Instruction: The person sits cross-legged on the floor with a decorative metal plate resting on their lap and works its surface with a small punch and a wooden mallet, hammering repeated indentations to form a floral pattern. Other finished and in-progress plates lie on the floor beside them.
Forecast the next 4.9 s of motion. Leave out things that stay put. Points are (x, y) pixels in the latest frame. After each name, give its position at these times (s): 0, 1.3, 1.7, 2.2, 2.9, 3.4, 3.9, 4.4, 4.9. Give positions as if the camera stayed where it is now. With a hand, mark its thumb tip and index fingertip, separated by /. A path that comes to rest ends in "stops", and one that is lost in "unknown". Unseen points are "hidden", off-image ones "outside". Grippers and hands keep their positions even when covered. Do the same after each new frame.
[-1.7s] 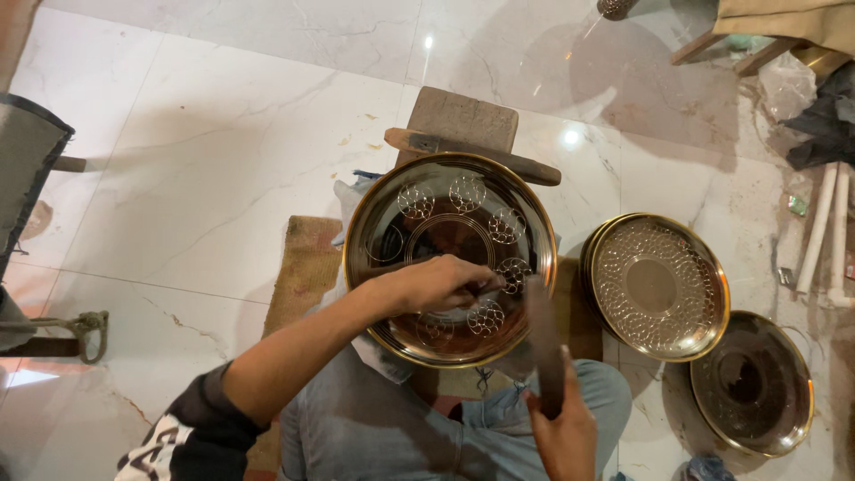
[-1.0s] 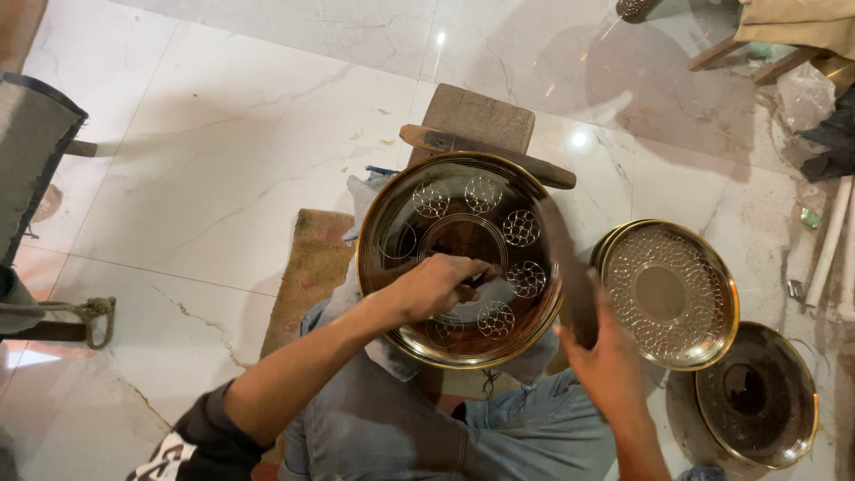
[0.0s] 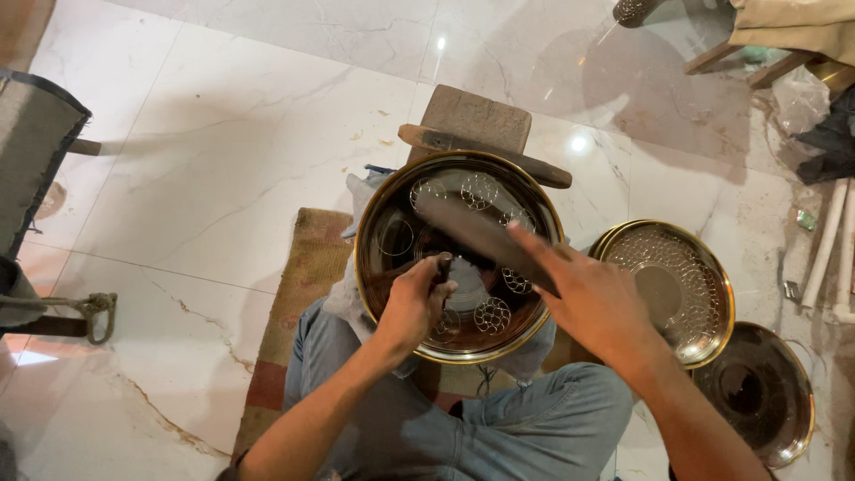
long dark wooden mallet: (528, 261) (578, 357) (550, 304) (497, 270) (556, 301) (542, 372) (557, 338) (548, 301) (473, 262)
small metal punch: (442, 266) (484, 287) (458, 275) (412, 279) (469, 287) (487, 297) (474, 291) (441, 274) (403, 284)
left hand: (447, 284)/(445, 263) (460, 306)/(495, 284) (455, 293)/(464, 264) (431, 291)/(414, 284) (462, 304)/(477, 280) (463, 319)/(488, 299) (455, 308)/(487, 289) (442, 294)/(443, 266) (422, 296)/(406, 290)
right hand: (545, 292)/(516, 227) (550, 360)/(597, 318) (547, 318)/(553, 248) (518, 286)/(455, 231) (547, 342)/(562, 278) (529, 404)/(569, 359) (537, 368)/(582, 319) (540, 313)/(539, 242) (508, 278)/(438, 232)

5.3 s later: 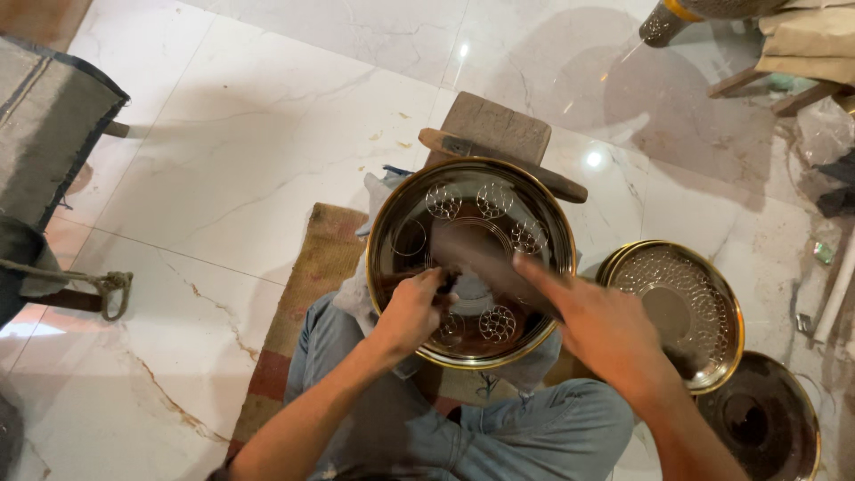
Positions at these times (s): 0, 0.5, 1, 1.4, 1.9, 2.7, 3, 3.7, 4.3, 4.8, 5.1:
long dark wooden mallet: (548, 294) (581, 362) (600, 312) (545, 317) (504, 257) (520, 291) (514, 268) (554, 381) (557, 282) (527, 273) (541, 293)
small metal punch: (448, 281) (483, 316) (465, 282) (459, 278) (419, 275) (407, 305) (431, 287) (484, 324) (443, 283) (436, 281) (421, 287)
left hand: (450, 296)/(449, 284) (462, 330)/(491, 314) (460, 305)/(477, 272) (456, 298)/(464, 271) (431, 293)/(420, 280) (427, 303)/(415, 303) (442, 302)/(433, 292) (470, 342)/(488, 325) (449, 306)/(451, 272) (441, 299)/(440, 274) (428, 300)/(422, 282)
right hand: (545, 310)/(525, 238) (528, 403)/(567, 349) (560, 344)/(597, 304) (540, 330)/(563, 270) (539, 292)/(482, 232) (502, 290)/(436, 251) (527, 294)/(483, 231) (535, 417)/(567, 368) (546, 330)/(573, 275) (533, 309)/(512, 243) (528, 294)/(481, 234)

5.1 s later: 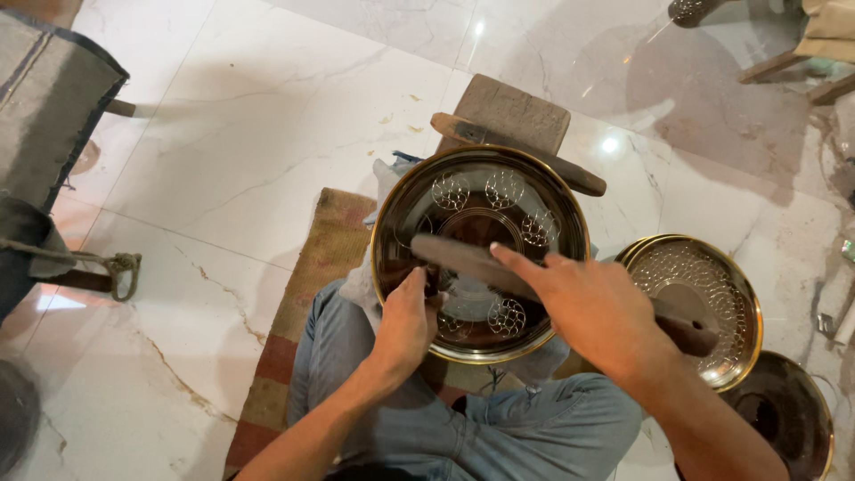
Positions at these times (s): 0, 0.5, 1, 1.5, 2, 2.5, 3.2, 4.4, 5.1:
long dark wooden mallet: (554, 290) (476, 295) (562, 303) (581, 388) (667, 339) (580, 441) (604, 385) (567, 289) (597, 404)
small metal punch: (430, 278) (414, 309) (413, 288) (422, 261) (489, 295) (516, 353) (506, 315) (465, 288) (509, 331)
left hand: (437, 292)/(432, 273) (434, 307)/(415, 296) (437, 284)/(423, 279) (429, 255)/(418, 239) (488, 320)/(504, 289) (491, 357)/(530, 360) (491, 328)/(514, 316) (474, 305)/(470, 287) (492, 348)/(509, 337)
right hand: (540, 291)/(495, 228) (515, 314)/(447, 263) (532, 332)/(583, 290) (587, 387)/(546, 331) (610, 361)/(651, 332) (541, 447)/(603, 431) (559, 412)/(598, 365) (574, 310)/(544, 240) (547, 425)/(582, 398)

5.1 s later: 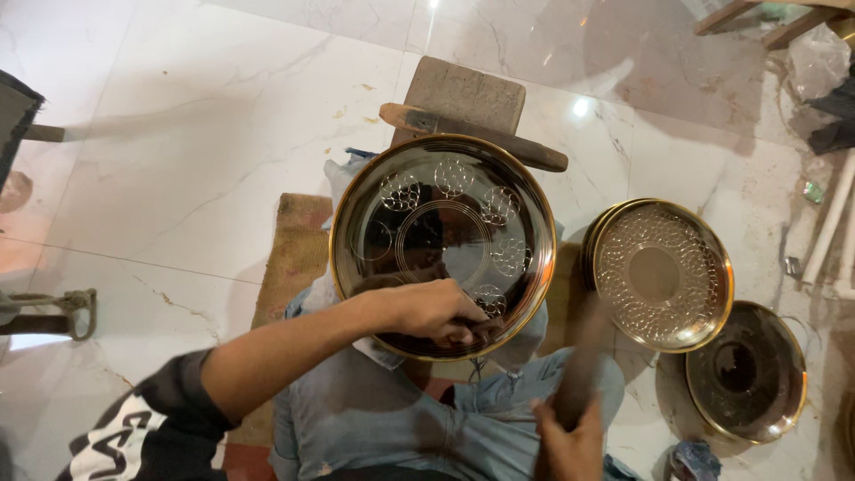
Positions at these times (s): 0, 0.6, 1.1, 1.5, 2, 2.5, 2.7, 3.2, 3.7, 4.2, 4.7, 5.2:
long dark wooden mallet: (578, 381) (560, 407) (552, 379) (563, 320) (552, 274) (540, 265) (561, 279) (566, 352) (564, 422) (574, 379) (587, 324) (547, 276)
small metal punch: (481, 323) (493, 314) (485, 329) (464, 297) (411, 292) (416, 301) (432, 289) (474, 302) (481, 346) (487, 319) (469, 296) (410, 296)
left hand: (466, 344)/(482, 329) (476, 338)/(502, 320) (472, 344)/(500, 331) (463, 318)/(474, 293) (431, 305)/(413, 290) (427, 301)/(424, 291) (435, 304)/(440, 282) (472, 331)/(482, 306) (457, 351)/(487, 348) (473, 337)/(505, 319) (462, 313)/(483, 286) (431, 302)/(414, 287)
right hand: (532, 408)/(563, 376) (518, 418)/(577, 390) (534, 400)/(572, 371) (552, 356)/(566, 291) (543, 283)/(499, 223) (516, 278)/(472, 213) (529, 290)/(510, 221) (549, 368)/(576, 315) (511, 423)/(556, 394) (540, 399)/(595, 370) (545, 350)/(578, 296) (532, 283)/(490, 222)

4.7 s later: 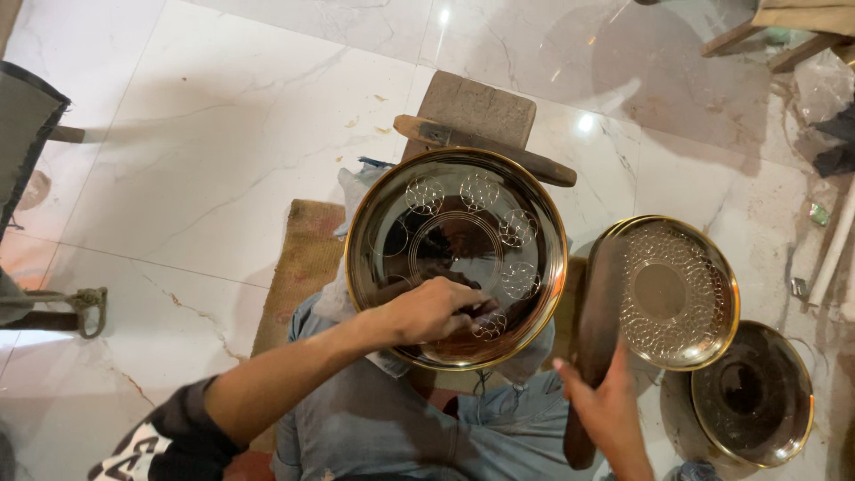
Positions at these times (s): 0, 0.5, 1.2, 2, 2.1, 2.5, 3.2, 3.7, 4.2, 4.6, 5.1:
long dark wooden mallet: (597, 341) (561, 291) (547, 277) (578, 305) (573, 338) (569, 388) (600, 390) (593, 310) (557, 292) (545, 276) (508, 273)
small metal punch: (480, 309) (420, 307) (428, 294) (471, 299) (478, 304) (490, 326) (497, 321) (472, 297) (422, 304) (415, 303) (423, 294)
left hand: (472, 326)/(493, 299) (441, 314)/(425, 298) (442, 307)/(433, 298) (474, 321)/(478, 296) (476, 328)/(484, 305) (476, 348)/(497, 331) (481, 340)/(513, 316) (467, 316)/(486, 289) (436, 309)/(432, 289) (436, 306)/(421, 298) (440, 304)/(429, 300)
right hand: (554, 366)/(589, 312) (545, 297)/(504, 235) (529, 294)/(475, 231) (564, 346)/(573, 280) (563, 355)/(580, 293) (538, 405)/(572, 361) (559, 406)/(610, 376) (557, 350)/(578, 284) (558, 296)/(492, 246) (536, 285)/(476, 236) (541, 298)/(477, 242)

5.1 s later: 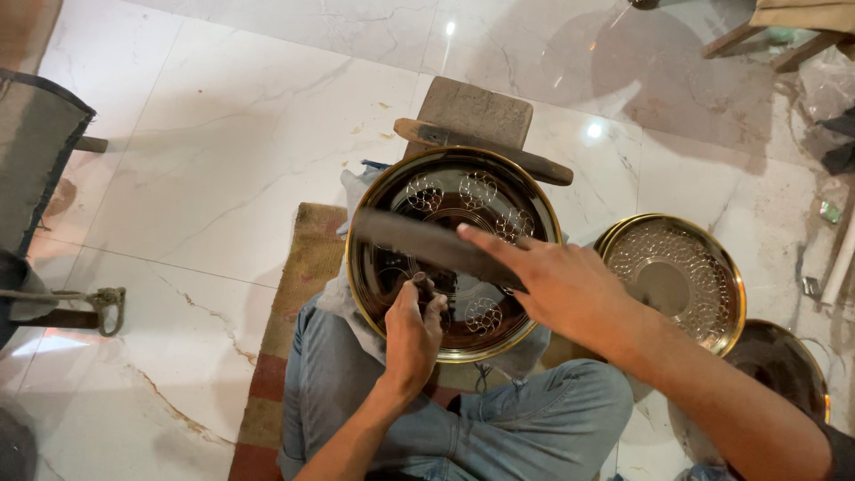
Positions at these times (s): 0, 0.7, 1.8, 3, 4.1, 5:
long dark wooden mallet: (501, 263) (571, 315) (586, 371) (536, 275) (550, 287) (599, 388)
small metal punch: (423, 287) (475, 292) (496, 307) (415, 295) (462, 282) (497, 312)
left hand: (439, 297)/(429, 294) (471, 313)/(480, 291) (476, 320)/(507, 306) (433, 293)/(418, 285) (460, 297)/(462, 282) (477, 324)/(509, 311)
right hand: (533, 287)/(471, 234) (556, 347)/(572, 281) (542, 389)/(586, 350) (547, 281)/(483, 235) (551, 310)/(530, 241) (547, 387)/(588, 370)

